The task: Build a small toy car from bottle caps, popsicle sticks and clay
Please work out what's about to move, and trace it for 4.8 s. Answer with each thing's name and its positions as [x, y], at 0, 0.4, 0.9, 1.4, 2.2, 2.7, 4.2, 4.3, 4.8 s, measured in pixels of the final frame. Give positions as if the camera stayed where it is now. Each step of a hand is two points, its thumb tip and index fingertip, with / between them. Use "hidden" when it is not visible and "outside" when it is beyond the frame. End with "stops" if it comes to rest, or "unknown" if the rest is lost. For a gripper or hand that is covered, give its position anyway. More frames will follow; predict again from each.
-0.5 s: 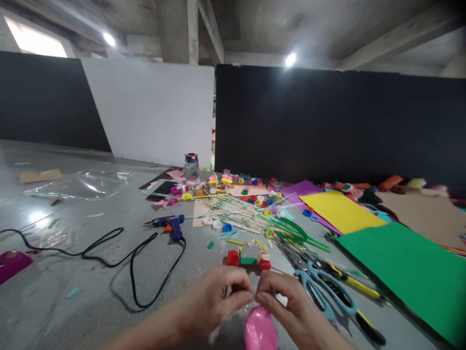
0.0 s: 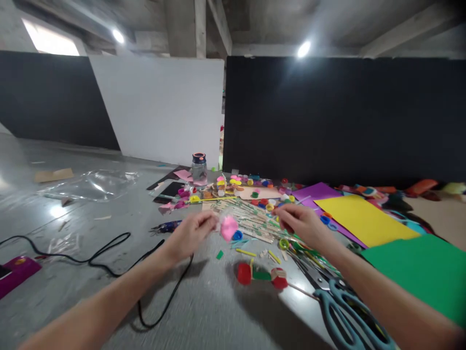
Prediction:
bag of pink clay: [229, 227] [214, 211] stops
bag of teal clay: hidden hidden hidden [253, 173] [287, 320] [280, 321] [287, 325] [285, 325] [283, 330]
left hand: [218, 218]/[212, 233] [205, 203]/[204, 208] [199, 200]/[200, 202] [221, 193]/[222, 192] [277, 314]/[267, 323] [286, 315]/[270, 321] [284, 337]/[276, 346] [281, 336]/[274, 344] [274, 334]/[271, 347]
right hand: [273, 209]/[273, 222] [256, 182]/[258, 180] [251, 179]/[254, 176] [256, 178]/[256, 171] [297, 329]/[286, 299] [275, 331]/[283, 327] [292, 343]/outside [290, 345]/outside [291, 336]/[296, 349]

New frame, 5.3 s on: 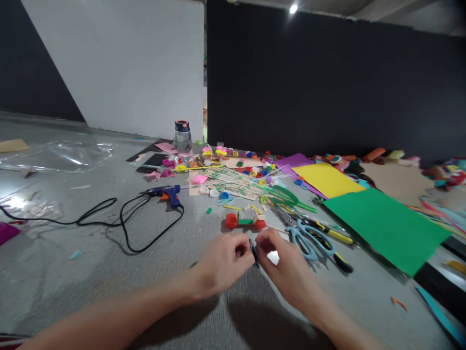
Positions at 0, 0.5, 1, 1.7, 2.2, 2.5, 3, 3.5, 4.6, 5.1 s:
bag of teal clay: [253, 250] [253, 245] [250, 248] [253, 248] [250, 247] [249, 251] [247, 249] [246, 251] [244, 248] [227, 231]
lump of teal clay: hidden hidden hidden hidden hidden hidden hidden hidden [255, 257] [267, 245]
left hand: [247, 253]/[243, 261] [262, 266]/[258, 231] [255, 261]/[255, 244] [250, 258]/[257, 241] [249, 259]/[253, 245] [250, 258]/[252, 248] [247, 257]/[251, 247] [243, 255]/[249, 252] [245, 249]/[249, 248] [221, 232]/[222, 235]
right hand: [260, 249]/[256, 247] [270, 244]/[265, 249] [262, 246]/[258, 242] [269, 242]/[263, 246] [259, 248]/[251, 236] [258, 258]/[253, 245] [257, 258]/[246, 245] [253, 262]/[248, 256] [254, 262]/[246, 258] [266, 252]/[263, 251]

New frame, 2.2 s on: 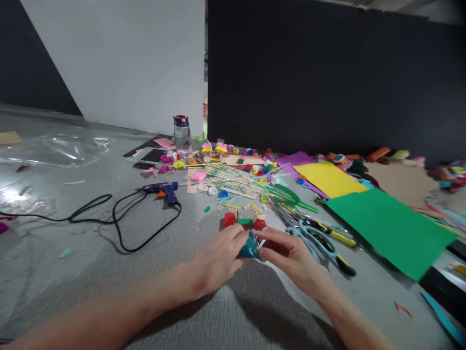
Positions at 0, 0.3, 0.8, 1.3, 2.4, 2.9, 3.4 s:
bag of teal clay: [250, 248] [249, 252] [247, 250] [245, 252] [243, 249] [226, 231] [193, 213]
lump of teal clay: hidden hidden hidden hidden [255, 260] [267, 247] [269, 238]
left hand: [248, 261]/[252, 246] [249, 260]/[252, 249] [246, 258]/[250, 248] [242, 256]/[248, 253] [244, 250]/[248, 249] [219, 232]/[220, 235] [199, 226]/[204, 207]
right hand: [259, 250]/[250, 237] [258, 260]/[252, 247] [257, 260]/[245, 246] [252, 264]/[248, 258] [253, 264]/[245, 261] [267, 255]/[263, 253] [276, 236]/[268, 221]

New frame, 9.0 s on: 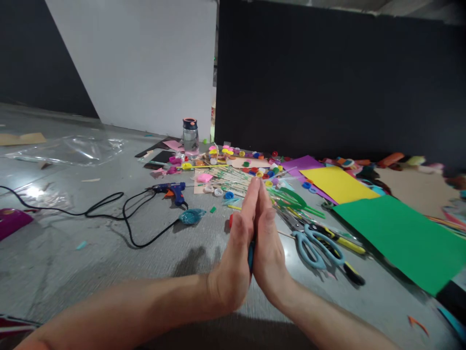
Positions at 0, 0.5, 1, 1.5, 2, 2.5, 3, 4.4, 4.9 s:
lump of teal clay: [251, 256] [243, 241] [230, 227] [267, 197] [267, 204] [270, 207] [275, 207] [264, 214] [264, 213]
left hand: [230, 213]/[263, 184] [210, 178]/[263, 163] [194, 166]/[244, 151] [269, 185]/[268, 187] [273, 198]/[273, 204] [274, 207]/[276, 204] [267, 232]/[259, 213] [270, 234]/[271, 226] [269, 234]/[269, 223]

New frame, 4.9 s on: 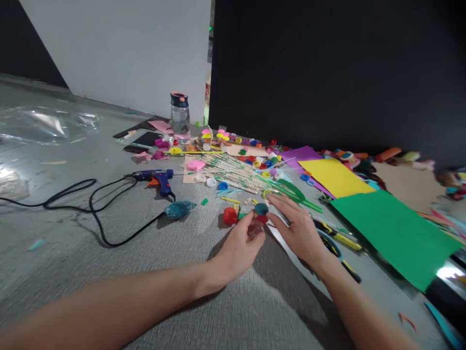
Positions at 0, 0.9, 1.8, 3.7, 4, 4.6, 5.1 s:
bag of teal clay: [179, 209] [179, 209] [179, 209] [179, 209] [179, 209] [188, 209] [220, 250]
right hand: [269, 214]/[262, 197] [264, 218]/[253, 204] [265, 220]/[254, 202] outside/[195, 282] [226, 315]/[207, 291] [228, 282]/[215, 275] [237, 263]/[232, 259]

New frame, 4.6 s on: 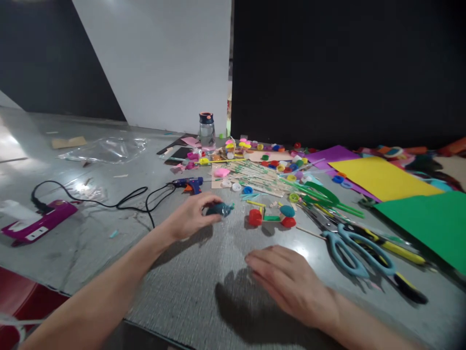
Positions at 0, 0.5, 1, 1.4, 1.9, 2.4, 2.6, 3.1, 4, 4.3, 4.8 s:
bag of teal clay: [218, 209] [249, 245] [248, 245] [254, 266] [248, 249] [243, 249] [243, 248] [244, 248] [245, 254] [247, 254] [247, 260]
left hand: [224, 218]/[227, 209] [253, 256]/[260, 239] [247, 250]/[264, 249] [249, 261]/[257, 261] [242, 247]/[244, 256] [246, 264]/[249, 243] [244, 262]/[245, 246] [248, 257]/[243, 250] [247, 259]/[246, 255] [248, 259]/[248, 255] [249, 264]/[249, 261]
right hand: [258, 272]/[246, 264] [266, 255]/[261, 250] [271, 249]/[264, 254] [271, 253]/[263, 259] [267, 254]/[261, 258] [258, 255]/[252, 248] [259, 255]/[250, 251] [256, 256]/[248, 250] [250, 263]/[242, 255] [256, 265]/[250, 259] [258, 268]/[249, 267]

